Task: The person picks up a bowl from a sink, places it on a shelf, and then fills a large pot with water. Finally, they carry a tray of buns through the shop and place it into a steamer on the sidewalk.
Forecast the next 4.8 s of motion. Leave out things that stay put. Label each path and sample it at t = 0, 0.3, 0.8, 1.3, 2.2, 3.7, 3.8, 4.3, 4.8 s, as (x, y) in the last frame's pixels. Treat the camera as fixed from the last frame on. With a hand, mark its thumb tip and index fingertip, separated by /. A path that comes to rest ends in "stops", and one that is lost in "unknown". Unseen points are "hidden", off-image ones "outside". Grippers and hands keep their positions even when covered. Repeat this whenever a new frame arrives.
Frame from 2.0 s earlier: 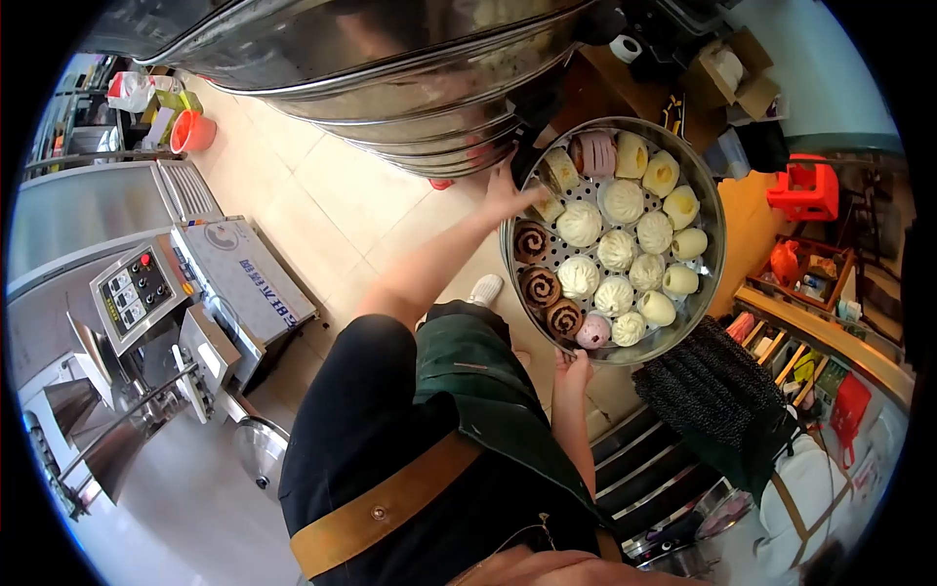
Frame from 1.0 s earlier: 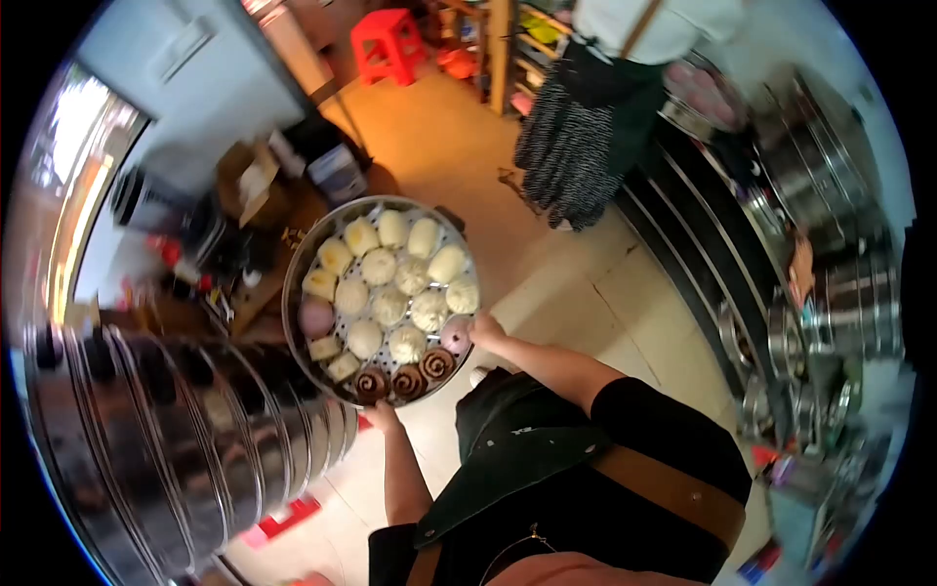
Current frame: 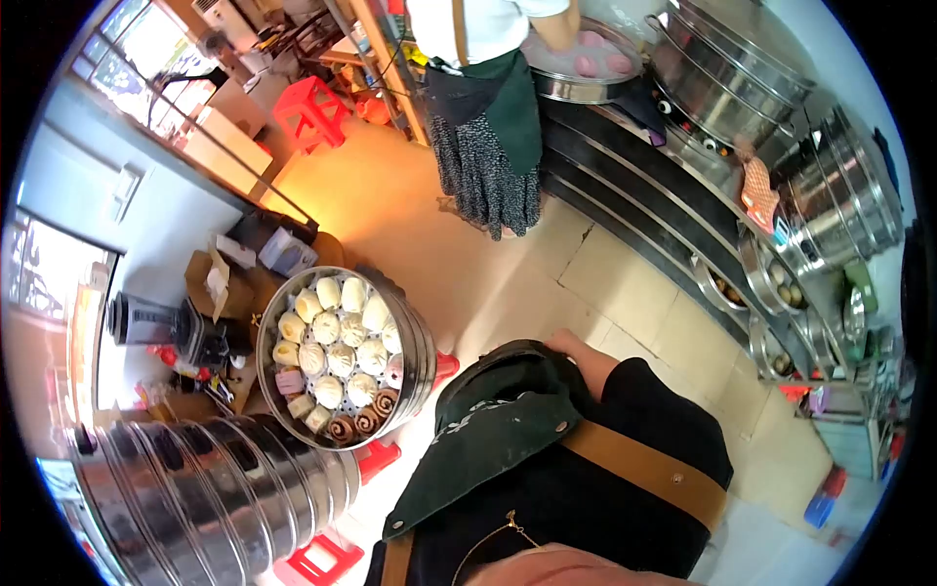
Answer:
left hand: (422, 455)/(420, 460) (428, 432)/(432, 434) (448, 391)/(448, 396) (374, 246)/(374, 247) (260, 118)/(260, 122) (190, 224)/(192, 224) (183, 236)/(185, 236) (134, 253)/(135, 256) (130, 238)/(131, 240)
right hand: (547, 344)/(552, 340) (542, 325)/(545, 318) (599, 322)/(605, 323) (424, 208)/(432, 210) (329, 110)/(329, 111) (164, 222)/(165, 222) (169, 223)/(171, 224) (173, 204)/(176, 204) (149, 202)/(152, 201)

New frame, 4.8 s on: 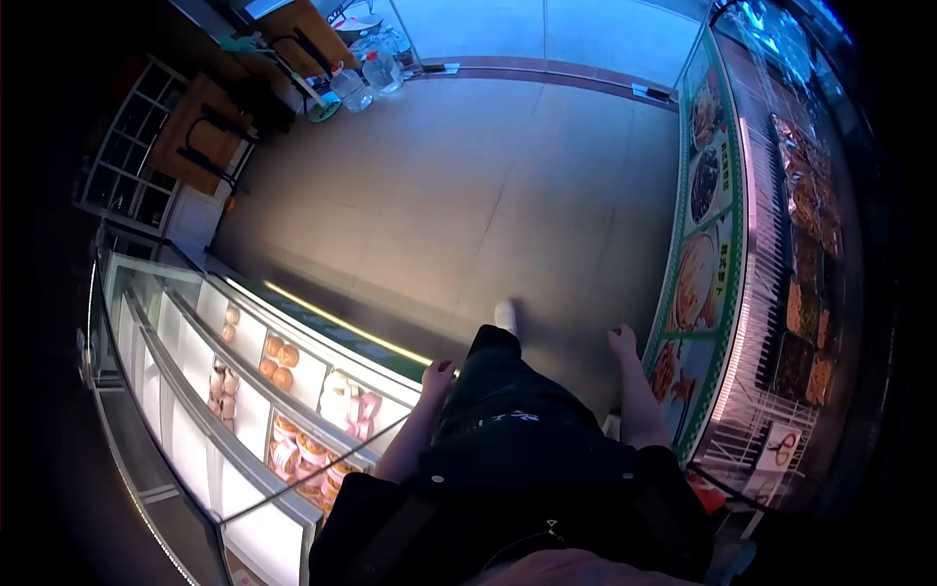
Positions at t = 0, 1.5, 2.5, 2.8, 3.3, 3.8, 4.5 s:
glass door with metal handles and green stripe: (618, 35) outside outside outside outside outside outside
left hand: (453, 365)/(451, 361) outside outside outside outside unknown
right hand: (608, 334)/(614, 331) outside outside outside outside unknown

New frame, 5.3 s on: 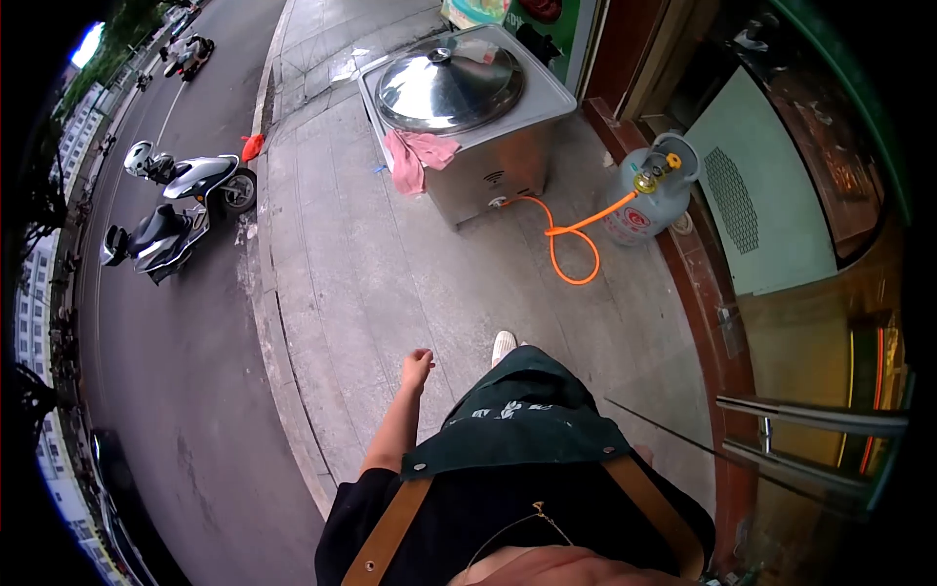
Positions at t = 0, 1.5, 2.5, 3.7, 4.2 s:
conical stainless steel steamer lid: (448, 82) (484, 48) (526, 419) (515, 461) (645, 291)
left hand: (427, 351)/(428, 351) (474, 20)/(457, 11) (472, 199)/(473, 177) (519, 369)/(531, 364) (611, 265)/(612, 236)
right hand: (637, 437)/(634, 442) (533, 307)/(538, 310) (529, 423)/(513, 444) (500, 461)/(506, 469) (646, 345)/(654, 345)

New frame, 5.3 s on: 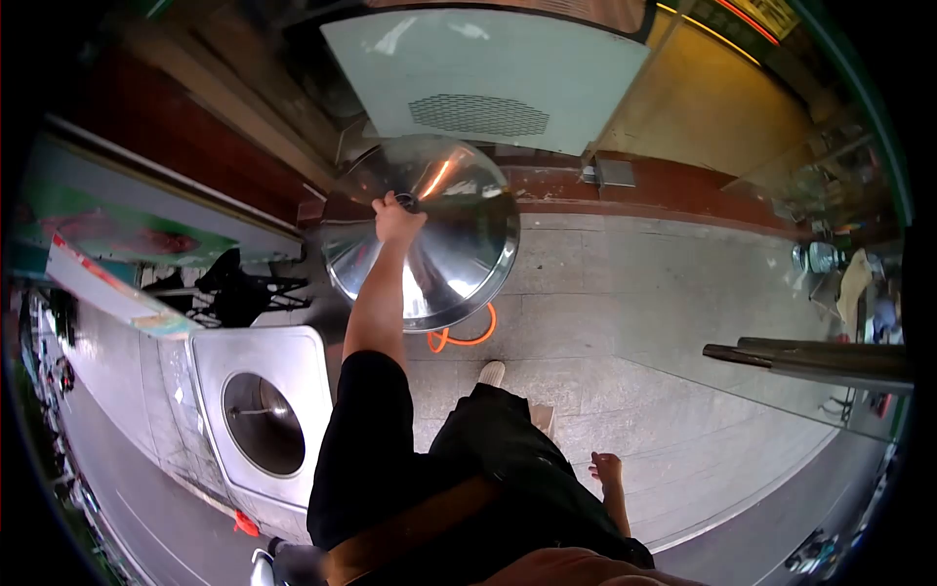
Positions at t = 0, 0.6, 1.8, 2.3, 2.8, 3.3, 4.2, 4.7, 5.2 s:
glass door with metal handles and green stripe: (791, 315) (791, 315) (791, 315) (859, 282) (820, 273) (818, 264) outside hidden hidden
conical stainless steel steamer lid: (420, 231) (438, 227) (447, 245) (447, 245) (447, 245) (447, 245) (447, 245) hidden hidden
left hand: (420, 216)/(391, 194) (423, 221)/(401, 197) (680, 434)/(680, 413) (806, 371)/(806, 361) (798, 348)/(791, 361) (816, 336)/(811, 376) (708, 44)/(703, 46) (695, 12)/(690, 14) outside
right hand: (594, 453)/(596, 456) (590, 495)/(588, 504) (676, 511)/(670, 514) (740, 436)/(737, 441) (784, 353)/(783, 357) (802, 254)/(802, 258) (787, 139)/(790, 147) (750, 55)/(752, 58) outside

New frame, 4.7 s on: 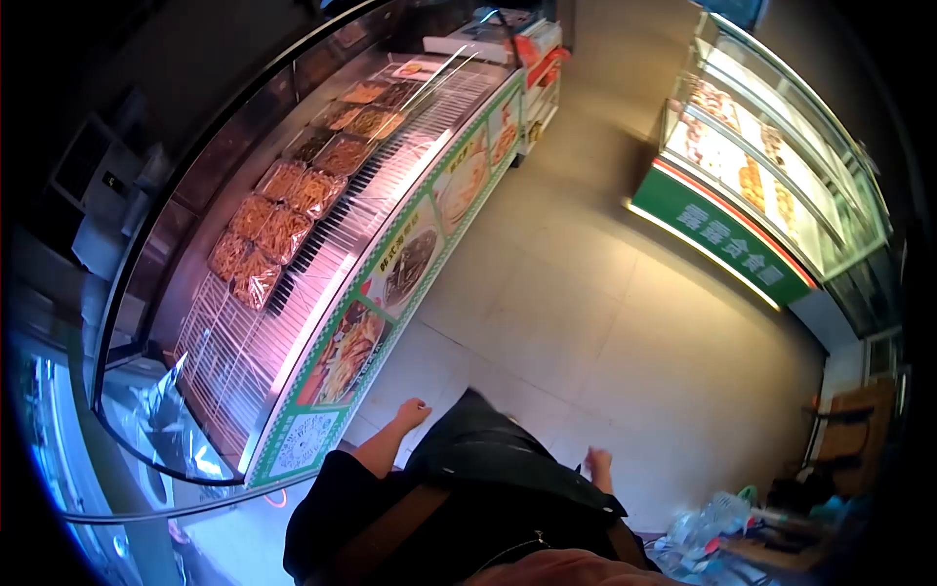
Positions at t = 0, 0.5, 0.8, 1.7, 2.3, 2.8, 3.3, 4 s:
left hand: (429, 408)/(422, 406) (461, 277)/(458, 280) (531, 135)/(526, 139) (578, 53)/(576, 56) (571, 23)/(567, 24) (508, 17)/(507, 19) (495, 18)/(497, 21) (480, 15)/(481, 18)
right hand: (587, 449)/(588, 454) (627, 274)/(628, 281) (652, 238)/(652, 245) (644, 82)/(645, 85) (626, 47)/(629, 48) outside/(528, 1) outside outside

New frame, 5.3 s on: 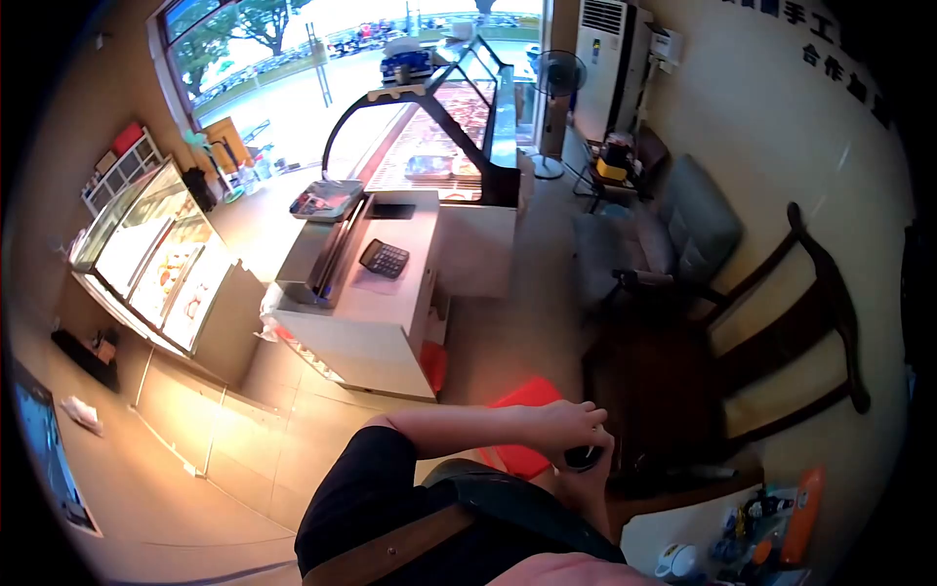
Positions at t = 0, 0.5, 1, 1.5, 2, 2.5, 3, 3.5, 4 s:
white insulated tumbler: (583, 457) (586, 421) (629, 380) (722, 368) (790, 338) (816, 324) (826, 325) (830, 334) (822, 342)
dark blue tumbler cap: (584, 444) (579, 405) (492, 366) (483, 389) (517, 390) (514, 389) (520, 388) stops
left hand: (567, 461)/(610, 444) (584, 426)/(588, 389) (500, 389)/(488, 348) (481, 404)/(467, 377) (511, 407)/(498, 376) (509, 405)/(495, 375) (514, 404)/(501, 373) stops
right hand: (556, 462)/(596, 428) (556, 421)/(595, 400) (605, 398)/(651, 354) (687, 383)/(740, 344) (759, 404)/(797, 371) (798, 417)/(824, 360) (798, 422)/(834, 363) (803, 430)/(840, 363) (787, 397)/(831, 370)

